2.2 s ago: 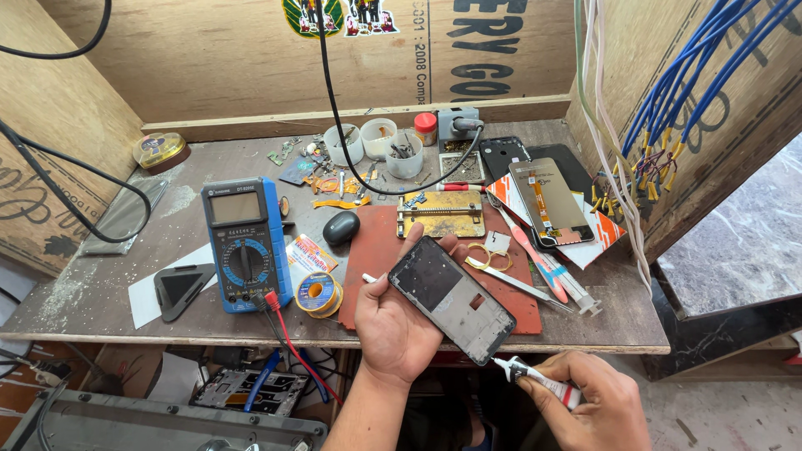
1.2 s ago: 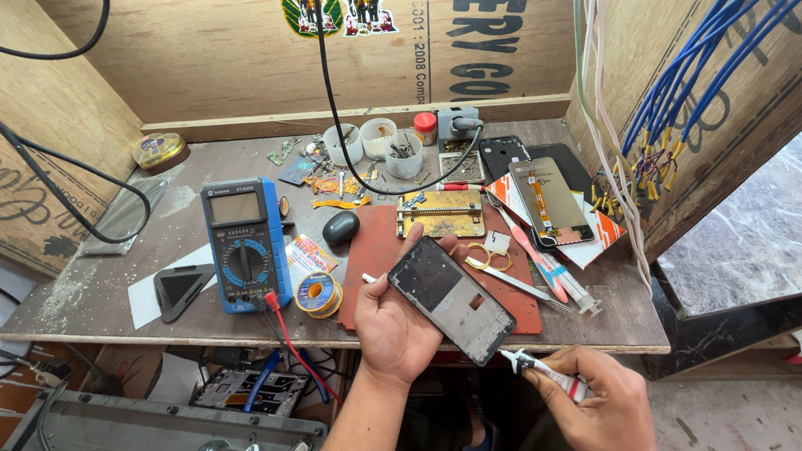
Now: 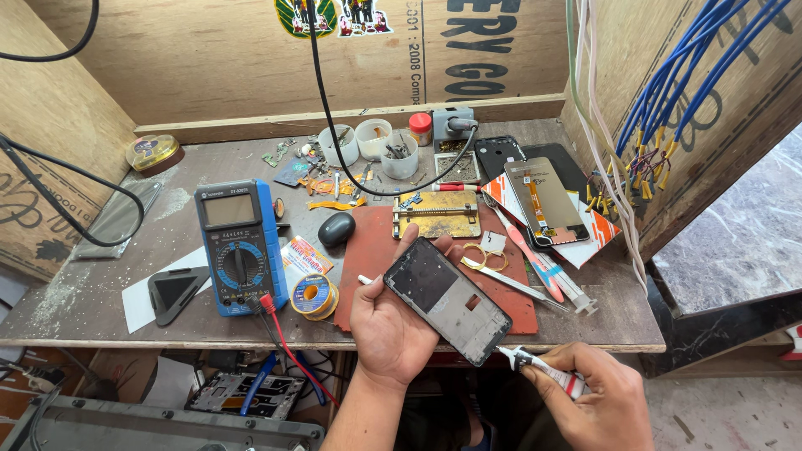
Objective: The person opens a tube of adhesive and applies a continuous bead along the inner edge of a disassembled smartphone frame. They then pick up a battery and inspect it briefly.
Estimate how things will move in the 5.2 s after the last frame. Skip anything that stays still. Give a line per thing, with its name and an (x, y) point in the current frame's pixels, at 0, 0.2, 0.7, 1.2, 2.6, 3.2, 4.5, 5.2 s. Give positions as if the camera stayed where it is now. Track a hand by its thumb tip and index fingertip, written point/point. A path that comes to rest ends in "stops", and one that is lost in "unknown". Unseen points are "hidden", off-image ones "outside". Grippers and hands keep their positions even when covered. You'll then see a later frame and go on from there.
white and red adhesive tube: (548, 371) (547, 374) (550, 370) (553, 368) (559, 363) (559, 364) (565, 359) (566, 357)
right hand: (533, 374)/(545, 367) (531, 373)/(545, 367) (535, 371)/(547, 365) (536, 370)/(547, 363) (543, 363)/(552, 358) (545, 365)/(556, 360) (551, 360)/(560, 356) (550, 356)/(562, 353)

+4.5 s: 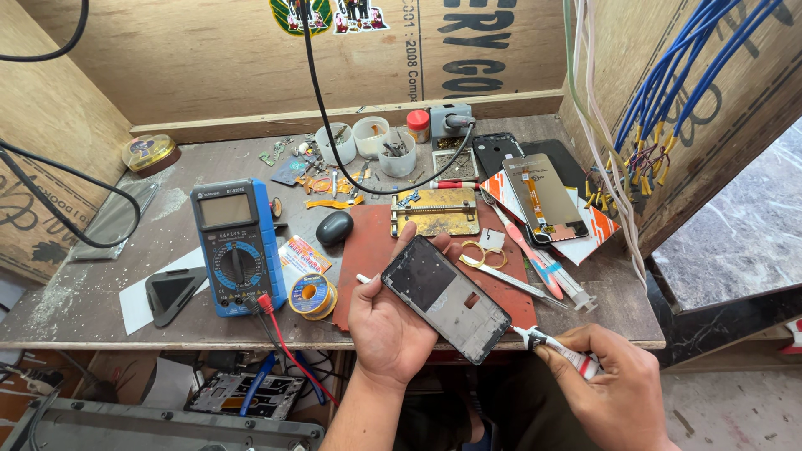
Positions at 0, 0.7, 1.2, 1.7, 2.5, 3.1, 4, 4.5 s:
white and red adhesive tube: (563, 351) (563, 348) (565, 348) (566, 346) (464, 266) (444, 268) (450, 262) (454, 260)
right hand: (549, 352)/(557, 348) (547, 347)/(559, 344) (547, 347)/(561, 345) (549, 345)/(562, 343) (449, 268)/(463, 262) (427, 270)/(440, 262) (429, 263)/(445, 261) (433, 260)/(449, 260)

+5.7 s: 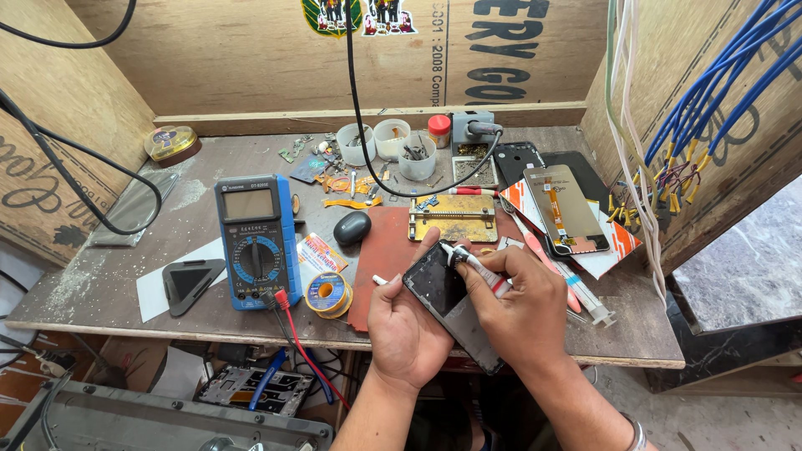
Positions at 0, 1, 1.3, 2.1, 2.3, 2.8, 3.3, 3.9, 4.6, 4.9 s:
white and red adhesive tube: (482, 269) (483, 271) (486, 271) (491, 275) (491, 275) (496, 279) (501, 282) (503, 285) (507, 289) (510, 292)
right hand: (463, 267)/(478, 264) (465, 267)/(479, 264) (467, 266)/(482, 265) (474, 271)/(487, 267) (475, 272)/(488, 267) (479, 276)/(492, 271) (482, 278)/(494, 273) (487, 281)/(500, 281) (490, 285)/(501, 284) (492, 287)/(504, 289)

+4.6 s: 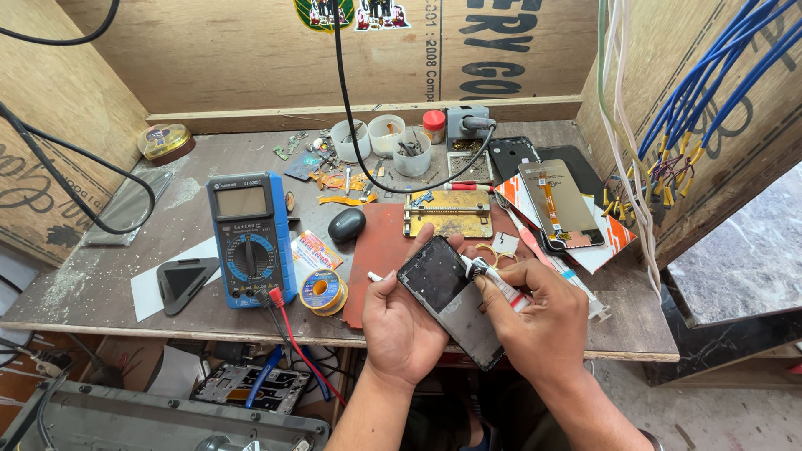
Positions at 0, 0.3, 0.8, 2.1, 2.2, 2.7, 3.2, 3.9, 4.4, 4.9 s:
white and red adhesive tube: (501, 284) (504, 287) (508, 292) (519, 303) (519, 303) (526, 308) (527, 309) (531, 314) (534, 318) (537, 321)
right hand: (484, 280)/(495, 279) (486, 282)/(498, 284) (488, 288)/(500, 291) (500, 298)/(513, 298) (500, 298)/(513, 298) (505, 300)/(517, 302) (508, 305)/(522, 304) (513, 309)/(526, 309) (516, 312)/(529, 313) (518, 314)/(531, 314)

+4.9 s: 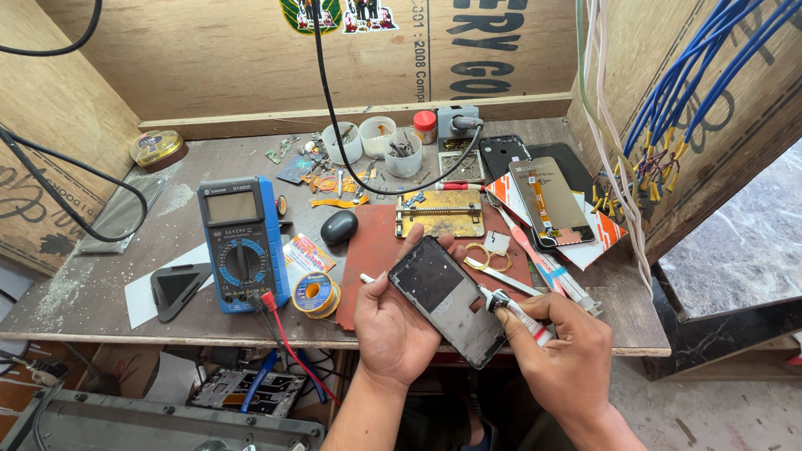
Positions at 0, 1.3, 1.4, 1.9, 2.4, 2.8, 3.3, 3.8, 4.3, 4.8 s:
white and red adhesive tube: (524, 318) (530, 327) (532, 328) (533, 333) (537, 337) (538, 339) (543, 342) (546, 345) (548, 348) (550, 350)
right hand: (505, 312)/(518, 312) (512, 320)/(524, 318) (514, 321)/(525, 319) (515, 325)/(528, 325) (518, 329)/(531, 327) (520, 332)/(531, 330) (524, 335)/(535, 334) (528, 338)/(541, 339) (529, 340)/(543, 343) (532, 343)/(546, 348)

